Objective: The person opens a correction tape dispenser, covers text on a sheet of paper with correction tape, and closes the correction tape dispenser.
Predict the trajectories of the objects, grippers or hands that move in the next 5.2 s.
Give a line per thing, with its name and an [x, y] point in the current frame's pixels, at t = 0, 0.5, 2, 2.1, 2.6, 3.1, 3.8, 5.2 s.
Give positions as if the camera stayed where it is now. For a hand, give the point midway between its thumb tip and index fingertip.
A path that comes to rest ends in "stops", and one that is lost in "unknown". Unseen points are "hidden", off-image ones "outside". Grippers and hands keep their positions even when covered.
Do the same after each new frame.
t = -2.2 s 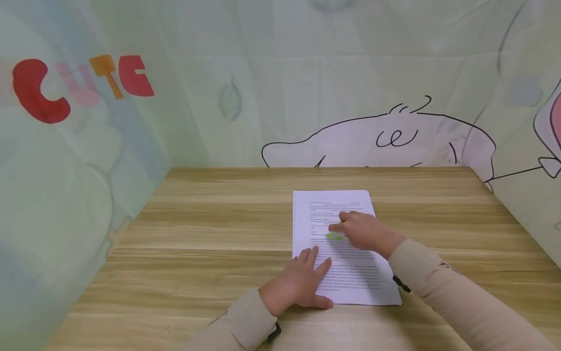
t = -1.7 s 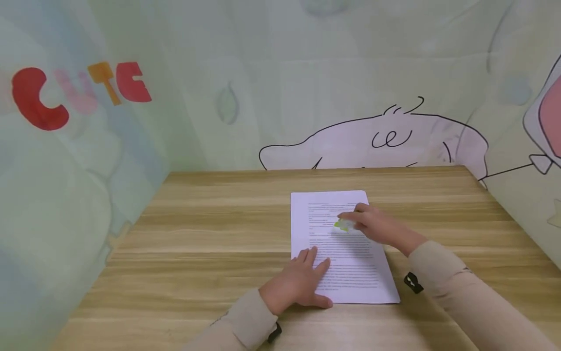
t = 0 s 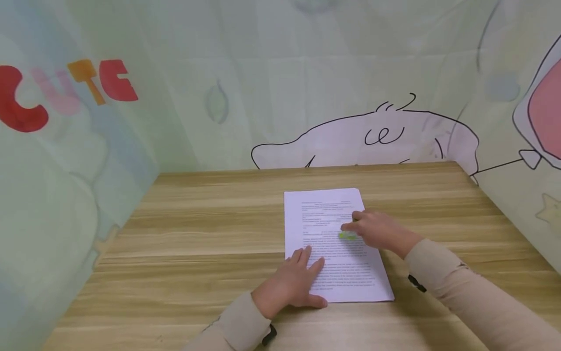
green and clear correction tape dispenser: [348, 235] [351, 234] [367, 227] [365, 226] [347, 231] [327, 236] [312, 238] [318, 238]
right hand: [339, 229] [343, 229] [357, 224] [356, 222] [337, 228] [318, 233] [305, 233] [309, 233]

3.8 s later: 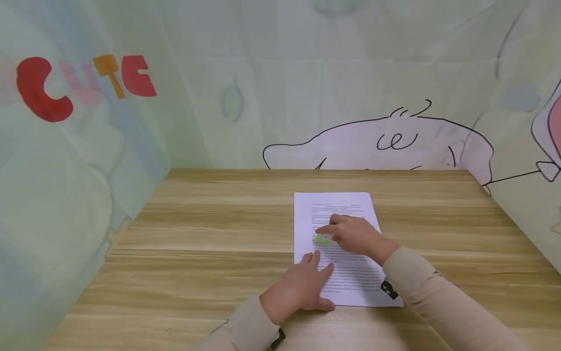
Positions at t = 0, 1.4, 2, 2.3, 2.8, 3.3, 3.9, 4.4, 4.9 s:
green and clear correction tape dispenser: [323, 239] [328, 239] [331, 239] [333, 240] [339, 239] [345, 239] [359, 233] [372, 238] [371, 241]
right hand: [315, 234] [319, 234] [322, 234] [324, 235] [330, 234] [336, 234] [351, 227] [363, 234] [362, 236]

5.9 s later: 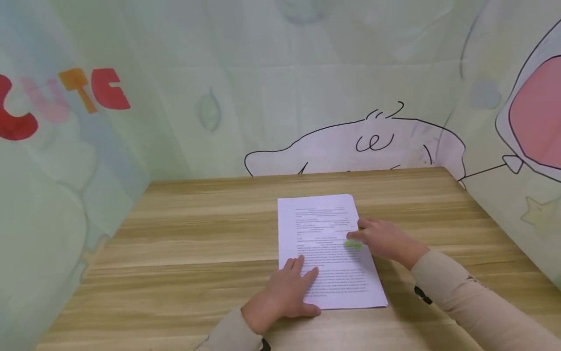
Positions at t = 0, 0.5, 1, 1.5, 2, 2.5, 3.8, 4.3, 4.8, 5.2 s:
green and clear correction tape dispenser: [353, 244] [360, 242] [368, 240] [356, 235] [346, 233] [339, 237] [315, 249] stops
right hand: [345, 237] [350, 240] [358, 235] [346, 232] [336, 230] [330, 234] [306, 245] stops

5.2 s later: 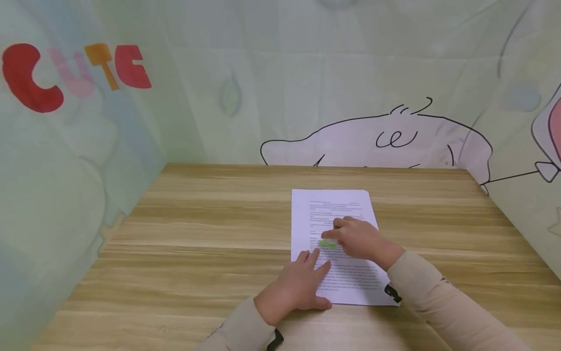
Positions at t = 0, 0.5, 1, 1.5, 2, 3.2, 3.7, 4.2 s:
green and clear correction tape dispenser: [329, 243] [329, 243] [334, 243] [343, 243] [356, 234] [361, 243] [356, 243] [352, 243]
right hand: [320, 239] [321, 240] [326, 238] [335, 239] [348, 228] [353, 238] [347, 238] [342, 238]

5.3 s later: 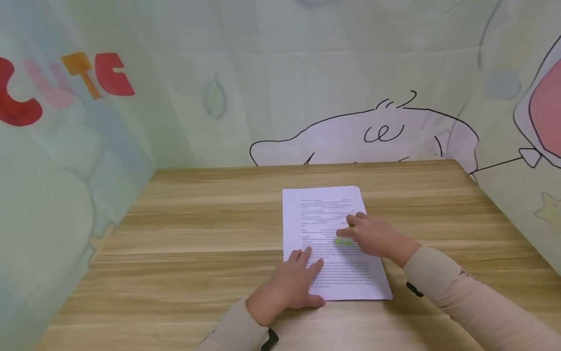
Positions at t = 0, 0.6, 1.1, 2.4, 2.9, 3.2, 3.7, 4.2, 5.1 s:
green and clear correction tape dispenser: [344, 241] [347, 241] [353, 241] [367, 234] [355, 236] [345, 240] [327, 242] [317, 243] [314, 245]
right hand: [336, 236] [339, 235] [345, 236] [357, 229] [347, 234] [338, 237] [319, 237] [309, 239] [307, 239]

